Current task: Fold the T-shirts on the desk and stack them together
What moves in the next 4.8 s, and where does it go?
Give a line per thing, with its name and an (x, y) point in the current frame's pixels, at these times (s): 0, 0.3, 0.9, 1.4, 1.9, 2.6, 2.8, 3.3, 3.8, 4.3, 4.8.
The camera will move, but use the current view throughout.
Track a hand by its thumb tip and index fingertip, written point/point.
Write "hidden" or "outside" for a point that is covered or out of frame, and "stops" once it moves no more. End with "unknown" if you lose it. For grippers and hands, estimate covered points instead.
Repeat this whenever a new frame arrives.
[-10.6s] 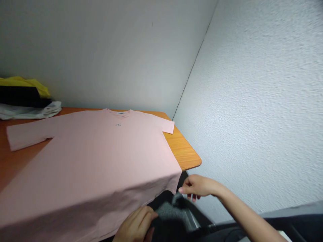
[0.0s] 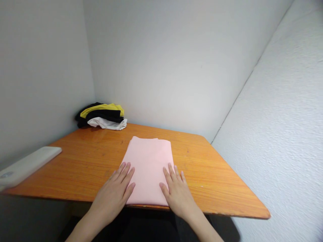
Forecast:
pink T-shirt: (149, 171) (149, 170) (217, 177) (221, 176) (224, 175) stops
white T-shirt: (107, 124) (107, 124) (107, 124) (107, 124) (107, 124) (104, 124) (97, 122) (119, 150) (162, 200) (179, 193) (231, 212)
left hand: (134, 185)/(134, 170) (136, 186)/(136, 171) (228, 214)/(220, 193) (198, 199)/(192, 176) (86, 168)/(81, 160) (82, 168)/(80, 159) (81, 168)/(80, 159) (84, 168)/(81, 159) (87, 166)/(83, 157) unknown
right hand: (161, 184)/(165, 169) (164, 185)/(167, 168) (247, 193)/(247, 184) unknown

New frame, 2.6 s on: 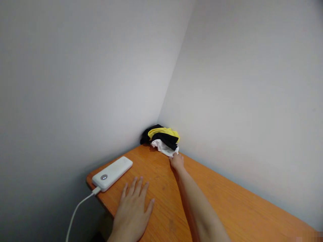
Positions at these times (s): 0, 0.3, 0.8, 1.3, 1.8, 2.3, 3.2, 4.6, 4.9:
white T-shirt: (165, 148) (164, 145) (221, 214) outside hidden hidden hidden hidden outside
right hand: (170, 158)/(173, 157) (177, 152)/(176, 153) outside unknown

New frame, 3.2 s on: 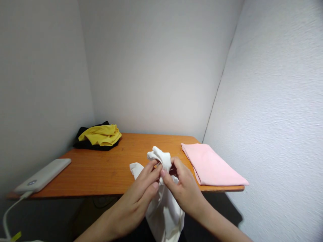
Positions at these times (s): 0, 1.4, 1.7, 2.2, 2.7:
white T-shirt: (163, 198) (155, 164) (141, 163) (137, 164) (145, 164)
left hand: (159, 183)/(165, 166) (111, 98)/(106, 100) (114, 128)/(113, 127) (107, 138)/(104, 138) (120, 136)/(120, 134)
right hand: (161, 173)/(163, 170) (206, 102)/(208, 108) (170, 135)/(172, 133) (164, 152)/(164, 146) (170, 143)/(172, 140)

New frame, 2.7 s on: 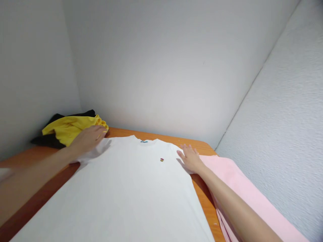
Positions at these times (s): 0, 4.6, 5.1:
white T-shirt: (134, 195) (122, 205) (123, 194)
left hand: (105, 135)/(107, 131) (90, 158)/(87, 172) unknown

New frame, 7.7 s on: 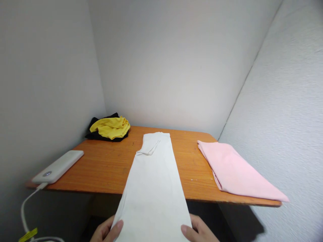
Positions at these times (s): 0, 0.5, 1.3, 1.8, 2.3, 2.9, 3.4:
white T-shirt: hidden (160, 198) (160, 168) (160, 168) (160, 178) (184, 164) (241, 166)

